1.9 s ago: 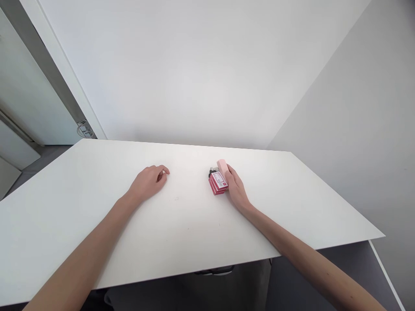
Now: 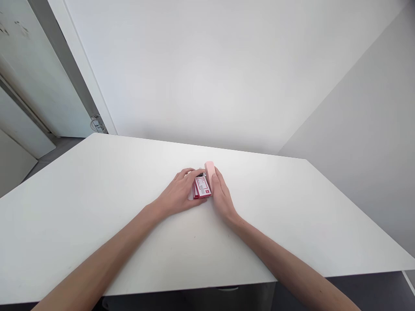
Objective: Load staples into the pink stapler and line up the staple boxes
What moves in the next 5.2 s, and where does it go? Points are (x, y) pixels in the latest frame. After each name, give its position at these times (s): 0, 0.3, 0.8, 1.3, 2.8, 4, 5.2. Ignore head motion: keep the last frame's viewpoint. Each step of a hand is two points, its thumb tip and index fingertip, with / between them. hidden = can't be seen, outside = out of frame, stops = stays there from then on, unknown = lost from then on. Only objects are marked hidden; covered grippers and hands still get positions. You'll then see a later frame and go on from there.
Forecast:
pink stapler: (210, 172) (210, 172) (209, 177) (209, 178) (207, 180) (208, 180) (197, 187)
red and white staple box: (203, 187) (203, 188) (181, 173) (148, 166) (185, 175) (156, 166) (161, 171)
red and white staple box: (198, 193) (197, 192) (176, 179) hidden hidden hidden (140, 177)
red and white staple box: (196, 197) (195, 196) hidden hidden (118, 186) stops
black-headed key: (201, 174) (199, 171) hidden hidden (109, 176) stops
left hand: (206, 199)/(206, 173) (206, 197)/(208, 179) (185, 178)/(182, 165) (153, 170)/(145, 159) (158, 168)/(156, 159) (151, 162)/(136, 162) (195, 191)/(191, 189)
right hand: (215, 172)/(207, 166) (214, 173)/(208, 165) (214, 174)/(210, 166) (213, 176)/(211, 168) (209, 178)/(207, 169) (210, 179)/(207, 169) (199, 191)/(200, 184)

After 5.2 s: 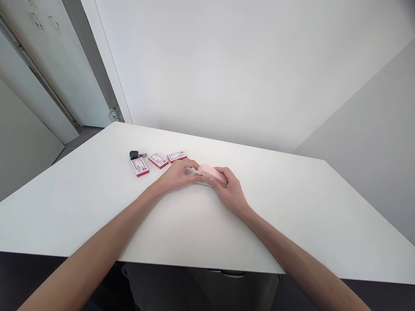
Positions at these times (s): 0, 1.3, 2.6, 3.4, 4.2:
pink stapler: (209, 175) (213, 173) (208, 181) (211, 172) (187, 160)
left hand: (208, 178)/(203, 176) (210, 183)/(209, 181) (213, 179)/(209, 182) (186, 145)/(183, 149) (179, 139)/(176, 144)
right hand: (211, 178)/(212, 172) (214, 173)/(213, 168) (217, 177)/(209, 170) (216, 174)/(216, 165) (192, 167)/(198, 150)

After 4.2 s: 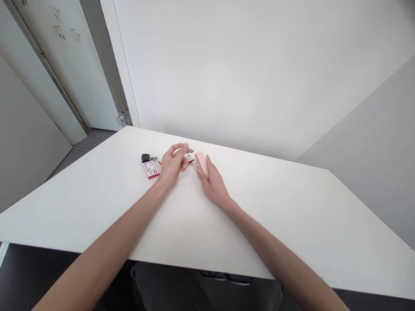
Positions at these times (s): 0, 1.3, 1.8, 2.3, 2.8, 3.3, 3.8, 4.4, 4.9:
pink stapler: (201, 163) (190, 169) stops
red and white staple box: (189, 158) (185, 160) (189, 145) (205, 158) (205, 159) (203, 156) (203, 154) (204, 156) (207, 161)
strip of metal staples: hidden (204, 166) (205, 166) (207, 165) (209, 164) (210, 163) (212, 163) (212, 165) hidden
left hand: (191, 143)/(187, 148) (191, 165)/(186, 153) (197, 153)/(181, 137) (210, 170)/(201, 147) (202, 151)/(197, 151) (201, 149)/(200, 152) (198, 148)/(198, 152) (202, 151)/(199, 155) (208, 157)/(202, 161)
right hand: (201, 170)/(206, 155) (203, 168)/(202, 165) (205, 166)/(200, 165) (214, 162)/(204, 161) (219, 161)/(210, 161) (212, 161)/(209, 162) (217, 158)/(211, 163) (214, 160)/(213, 164) (211, 162)/(215, 166)

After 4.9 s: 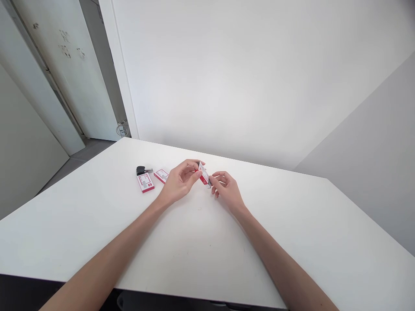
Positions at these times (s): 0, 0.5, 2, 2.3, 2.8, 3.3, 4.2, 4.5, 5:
left hand: (204, 171)/(199, 175) (204, 171)/(199, 174) (203, 172)/(197, 175) (199, 168)/(195, 171) (196, 166)/(191, 169) (194, 165)/(189, 166) (201, 172)/(205, 164) (203, 175)/(208, 165) (203, 177)/(209, 167)
right hand: (209, 175)/(213, 178) (209, 176)/(207, 179) (214, 174)/(214, 175) (211, 176)/(211, 177) (212, 176)/(209, 176) (217, 171)/(215, 168) (218, 173)/(217, 170) (217, 175)/(215, 171) (213, 178)/(214, 171)

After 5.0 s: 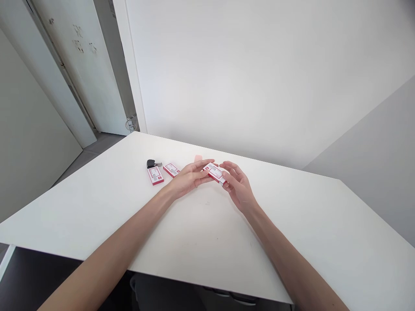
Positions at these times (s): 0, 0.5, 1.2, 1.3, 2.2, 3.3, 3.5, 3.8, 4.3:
pink stapler: (198, 162) (198, 162) (198, 162) (198, 162) (193, 167) (186, 167) stops
red and white staple box: (215, 173) (212, 173) (181, 152) (179, 157) (179, 174) (175, 173) stops
red and white staple box: (172, 169) (172, 169) (172, 169) (172, 169) (171, 175) (164, 174) stops
left hand: (212, 171)/(218, 162) (222, 188)/(218, 159) (189, 155)/(177, 145) (187, 161)/(174, 147) (179, 185)/(175, 166) (146, 219)/(133, 199) stops
right hand: (223, 172)/(223, 165) (222, 172)/(216, 171) (215, 176)/(213, 176) (210, 178)/(210, 174) (186, 173)/(185, 164) (247, 235)/(243, 212) stops

